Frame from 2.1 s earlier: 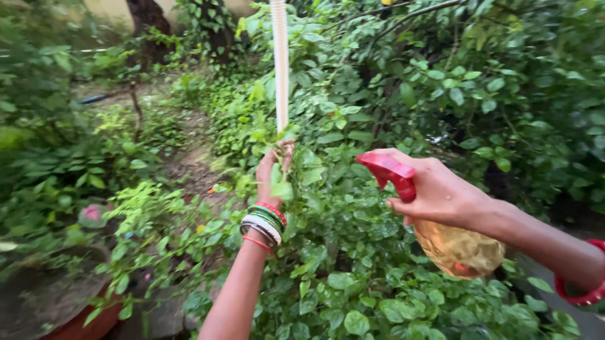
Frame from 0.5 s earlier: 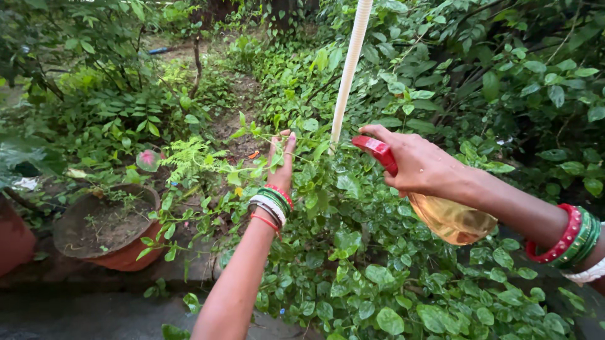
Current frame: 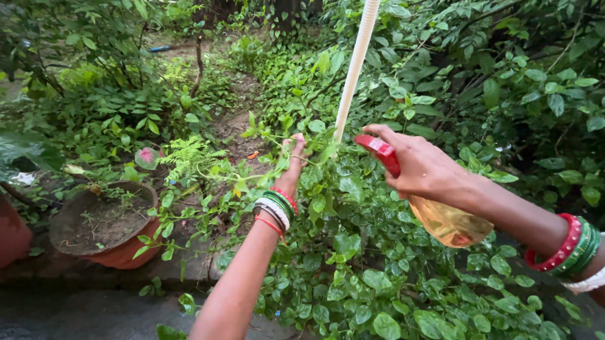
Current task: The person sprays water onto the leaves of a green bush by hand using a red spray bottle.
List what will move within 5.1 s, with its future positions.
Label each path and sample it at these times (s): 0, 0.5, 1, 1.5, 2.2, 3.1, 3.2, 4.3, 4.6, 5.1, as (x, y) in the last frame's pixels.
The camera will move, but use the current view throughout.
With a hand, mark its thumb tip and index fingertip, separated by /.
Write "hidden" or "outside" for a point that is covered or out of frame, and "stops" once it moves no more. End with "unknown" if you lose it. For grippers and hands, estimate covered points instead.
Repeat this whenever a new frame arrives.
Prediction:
amber spray bottle with red trigger head: (432, 202) (433, 199) (439, 204) (439, 218) (438, 242) (467, 248) (473, 248) (408, 247) (409, 246) (417, 254)
left hand: (298, 140)/(301, 135) (294, 145)/(299, 138) (289, 143)/(293, 138) (290, 146)/(294, 144) (289, 145)/(296, 145) (321, 156)/(320, 141) (323, 157)/(323, 144) (326, 159)/(321, 150) (307, 170)/(309, 163) (301, 180)/(306, 172)
right hand: (391, 177)/(366, 130) (393, 177)/(369, 129) (402, 183)/(383, 132) (404, 196)/(378, 155) (395, 210)/(362, 159) (417, 215)/(410, 156) (423, 215)/(415, 155) (369, 219)/(362, 170) (367, 218)/(361, 166) (374, 227)/(370, 174)

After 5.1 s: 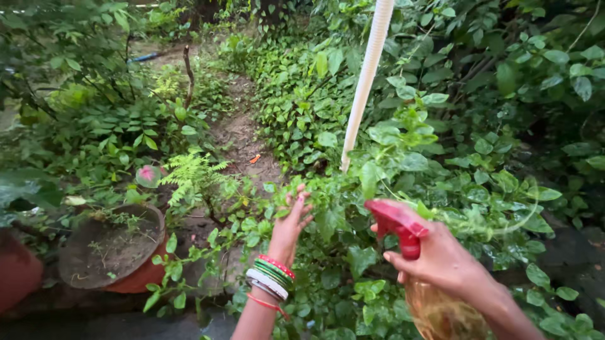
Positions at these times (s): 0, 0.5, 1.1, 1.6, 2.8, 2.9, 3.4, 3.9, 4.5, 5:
amber spray bottle with red trigger head: (431, 287) (376, 294) (337, 302) (349, 327) outside outside (326, 336) outside (326, 335) (330, 328)
left hand: (299, 200)/(304, 189) (304, 191)/(313, 184) (310, 203)/(316, 197) (297, 214)/(305, 206) (294, 218)/(297, 209) (293, 219)/(301, 207) (283, 212)/(292, 200) (281, 210)/(297, 200) (280, 209)/(297, 201) (284, 214)/(300, 198)
right hand: (381, 257)/(372, 196) (345, 253)/(355, 203) (329, 256)/(341, 245) (333, 280)/(345, 264) (291, 303)/(306, 245) (293, 302)/(307, 245) (316, 288)/(334, 239) (292, 305)/(302, 248) (316, 292)/(341, 236) (318, 281)/(342, 234)

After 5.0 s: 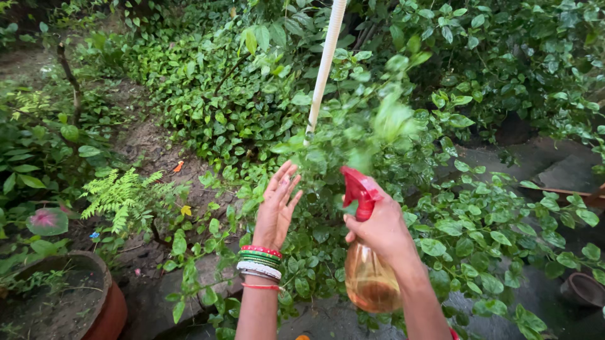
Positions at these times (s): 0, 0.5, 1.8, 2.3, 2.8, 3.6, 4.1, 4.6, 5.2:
amber spray bottle with red trigger head: (371, 248) (339, 198) (396, 215) (406, 224) (387, 228) (376, 223) (385, 218) (388, 219) (377, 225)
left hand: (284, 180)/(288, 164) (299, 189)/(312, 181) (258, 168)/(256, 151) (281, 175)/(283, 160) (244, 187)/(255, 176) (251, 188)/(261, 178) (254, 188)/(265, 178) (251, 190)/(262, 179) (252, 186)/(267, 176)
right hand: (346, 217)/(350, 173) (319, 175)/(340, 121) (372, 205)/(351, 164) (376, 215)/(347, 184) (350, 222)/(332, 199) (336, 217)/(317, 185) (345, 212)/(327, 177) (349, 212)/(336, 184) (342, 218)/(329, 198)

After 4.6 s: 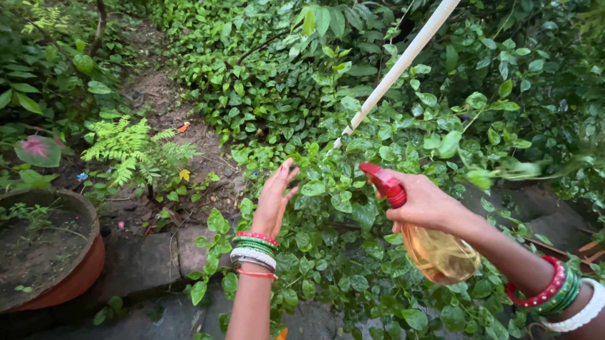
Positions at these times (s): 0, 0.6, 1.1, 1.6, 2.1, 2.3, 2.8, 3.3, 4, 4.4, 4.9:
amber spray bottle with red trigger head: (424, 230) (414, 234) (413, 239) (415, 238) (412, 238) (413, 239) (420, 234) (423, 233) (417, 248) (416, 250) (421, 244)
right hand: (385, 215)/(375, 184) (378, 220)/(366, 196) (379, 225)/(360, 188) (379, 222)/(358, 175) (379, 222)/(357, 173) (375, 221)/(358, 173) (383, 216)/(370, 170) (388, 214)/(378, 172) (380, 229)/(355, 184) (378, 231)/(352, 176) (387, 225)/(369, 165)

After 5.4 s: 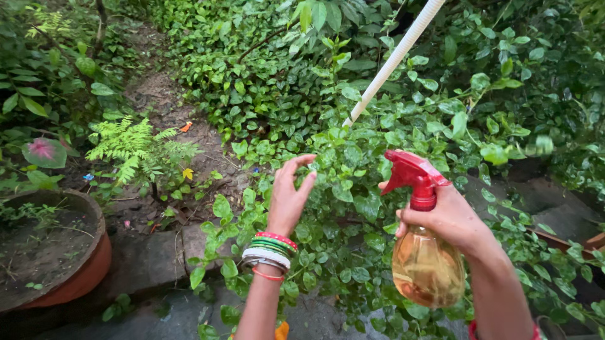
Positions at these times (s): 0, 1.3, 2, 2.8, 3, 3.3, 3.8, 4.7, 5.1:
amber spray bottle with red trigger head: (426, 234) (375, 249) (375, 247) (349, 235) (343, 234) (343, 251) (342, 253) (354, 253) (371, 248)
left hand: (312, 177)/(311, 160) (289, 171)/(273, 163) (286, 172)/(276, 170) (260, 185)/(249, 184) (257, 188)/(250, 185) (249, 193)/(242, 190) (246, 194)/(240, 191) (254, 184)/(250, 182) (267, 177)/(255, 170)
right hand: (399, 216)/(392, 156) (346, 236)/(335, 167) (347, 233)/(335, 167) (339, 228)/(343, 171) (326, 221)/(335, 175) (319, 213)/(315, 203) (305, 214)/(313, 223) (320, 214)/(324, 202) (334, 214)/(336, 193)

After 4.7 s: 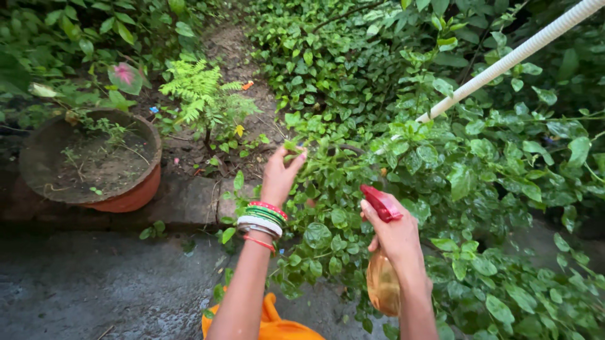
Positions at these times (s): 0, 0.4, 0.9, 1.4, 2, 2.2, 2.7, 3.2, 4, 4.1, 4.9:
amber spray bottle with red trigger head: (385, 254) (406, 256) (430, 260) (428, 256) (408, 262) (407, 257) (397, 254) (394, 256) (383, 248) (385, 249) (379, 247)
left hand: (304, 156)/(300, 153) (319, 152)/(310, 143) (345, 166)/(339, 152) (358, 175)/(353, 159) (328, 164)/(327, 149) (310, 152)/(318, 142) (245, 137)/(250, 127) (251, 143)/(290, 148) (248, 135)/(267, 118) (245, 136)/(265, 119) (249, 141)/(271, 126)
right hand: (363, 205)/(369, 195) (379, 209)/(385, 190) (401, 212)/(401, 196) (400, 207)/(400, 196) (384, 208)/(390, 202) (385, 205)/(390, 199) (374, 205)/(376, 200) (374, 208)/(375, 194) (352, 196)/(354, 184) (354, 196)/(358, 181) (351, 197)/(359, 171)

